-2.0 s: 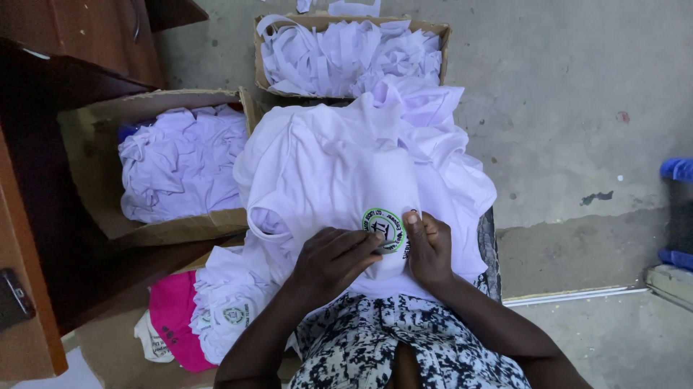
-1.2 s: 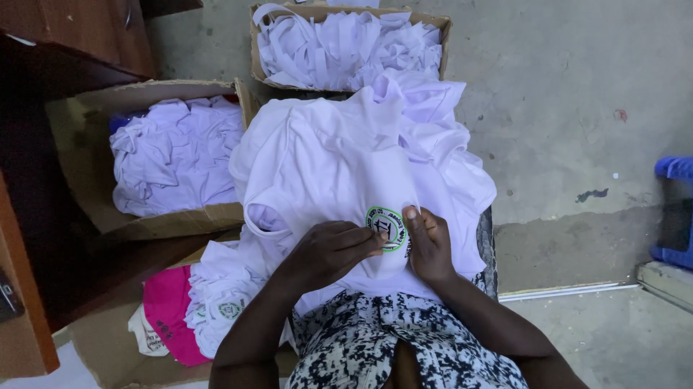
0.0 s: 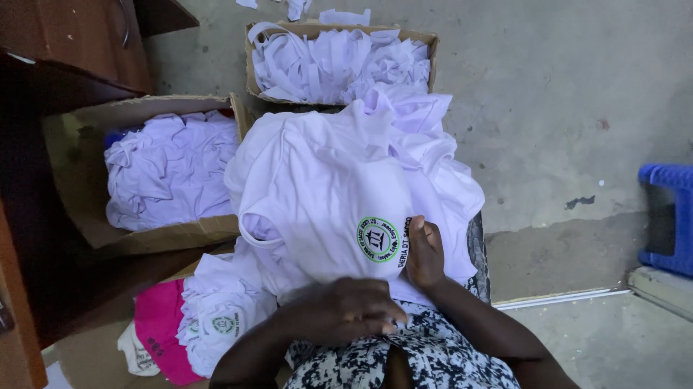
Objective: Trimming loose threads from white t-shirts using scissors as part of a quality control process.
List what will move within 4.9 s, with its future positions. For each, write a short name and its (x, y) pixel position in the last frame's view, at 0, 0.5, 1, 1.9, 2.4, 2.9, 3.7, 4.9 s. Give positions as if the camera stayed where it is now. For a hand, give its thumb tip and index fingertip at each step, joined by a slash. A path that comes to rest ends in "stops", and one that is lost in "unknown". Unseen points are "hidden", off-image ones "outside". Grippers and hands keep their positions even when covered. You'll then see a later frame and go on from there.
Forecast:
white t-shirt with green logo: (336, 205) (337, 205) (338, 203) (328, 216) (323, 213) (318, 216) (308, 219) (297, 227)
purple lighter: hidden hidden hidden outside outside (68, 333) (352, 276) (348, 270)
left hand: (387, 332)/(403, 311) (373, 259)/(395, 231) (381, 253)/(383, 240) (210, 233)/(188, 213) outside (15, 302)/(11, 299) (344, 257)/(361, 291) (342, 252)/(357, 283)
right hand: (420, 216)/(397, 248) (429, 204)/(400, 204) (421, 215)/(413, 246) (411, 206)/(371, 187) (417, 211)/(369, 191) (410, 228)/(381, 229) (408, 229)/(365, 226) (406, 235)/(358, 231)

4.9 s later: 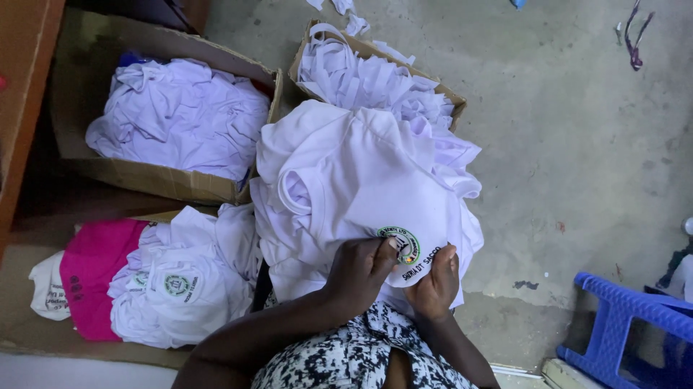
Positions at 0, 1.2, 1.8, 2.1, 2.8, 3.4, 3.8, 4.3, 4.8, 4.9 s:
pink thread snips: outside outside outside outside outside (385, 267) (382, 264) (383, 260) (382, 255) (380, 253)
purple lighter: (393, 255) (348, 201) (281, 183) outside outside hidden hidden hidden hidden hidden
left hand: (391, 238)/(390, 271) (387, 217)/(357, 198) (280, 194)/(272, 160) outside outside (380, 275)/(382, 251) (378, 273)/(378, 250) (379, 269)/(378, 246) (377, 265)/(380, 246) (375, 263)/(376, 243)
right hand: (463, 239)/(421, 222) (442, 233)/(411, 210) (412, 234)/(411, 215) (404, 238)/(414, 207) (417, 230)/(416, 213) (418, 238)/(404, 242) (420, 238)/(408, 249) (408, 250)/(422, 241) (411, 252)/(420, 241) (418, 244)/(419, 240)

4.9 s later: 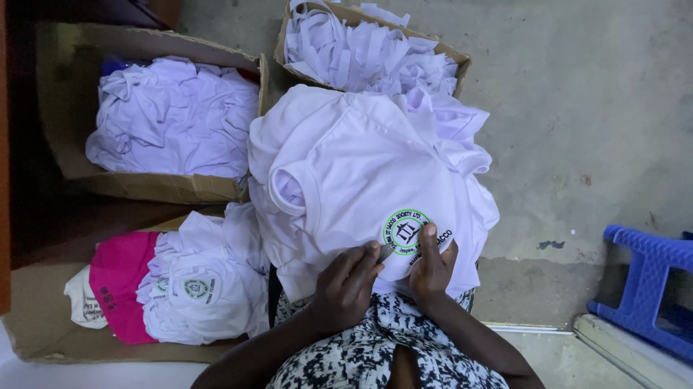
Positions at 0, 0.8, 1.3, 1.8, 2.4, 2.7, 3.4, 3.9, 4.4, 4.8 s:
pink thread snips: (383, 254) (385, 252) (389, 257) (393, 249) (398, 249) (396, 249) (383, 246) stops
left hand: (381, 263)/(377, 244) (380, 261)/(380, 245) (380, 261)/(384, 242) (381, 249)/(392, 243) (381, 246)/(395, 236) (382, 247)/(395, 238) (368, 247)/(377, 232) (371, 247)/(377, 233) (374, 242)/(375, 232) (376, 243)/(377, 233)
right hand: (428, 230)/(429, 225) (420, 239)/(426, 235) (417, 235)/(420, 223) (428, 221)/(416, 232) (419, 227)/(411, 234) (419, 231)/(412, 238) (422, 226)/(412, 225) (419, 228)/(413, 226) (412, 241)/(417, 230) (407, 242)/(424, 235)

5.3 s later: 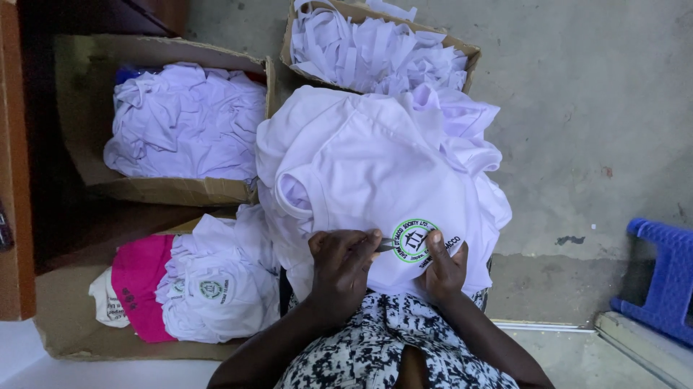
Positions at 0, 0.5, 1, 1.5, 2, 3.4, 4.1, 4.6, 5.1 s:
pink thread snips: (384, 245) (384, 245) (384, 246) (387, 243) (389, 243) (387, 243) (424, 273) (421, 255) (423, 257)
left hand: (371, 246)/(376, 232) (371, 247)/(377, 232) (372, 249)/(378, 234) (378, 242)/(388, 234) (381, 240)/(390, 230) (375, 243)/(389, 231) (409, 270)/(424, 256) (405, 251)/(425, 238) (412, 249)/(428, 243)
right hand: (428, 237)/(431, 224) (432, 237)/(436, 222) (413, 248)/(438, 237) (413, 254)/(441, 230) (421, 256)/(445, 222) (445, 252)/(433, 211) (456, 239)/(448, 263) (452, 220)/(440, 252) (450, 221)/(433, 250)

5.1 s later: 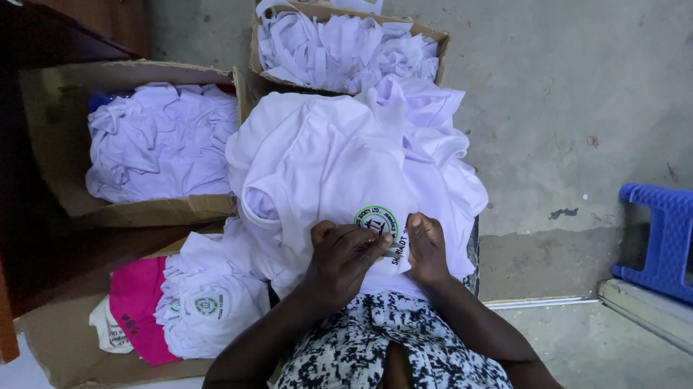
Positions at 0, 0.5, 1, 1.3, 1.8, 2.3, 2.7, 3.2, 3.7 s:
pink thread snips: (389, 253) (390, 246) stops
right hand: (419, 212)/(406, 243) (413, 214)/(402, 245) (416, 217)/(411, 249) (423, 223)/(412, 246) (427, 224)/(408, 248) (419, 219)/(402, 250) (420, 223)/(396, 249) (421, 224)/(400, 247) (421, 213)/(400, 240)

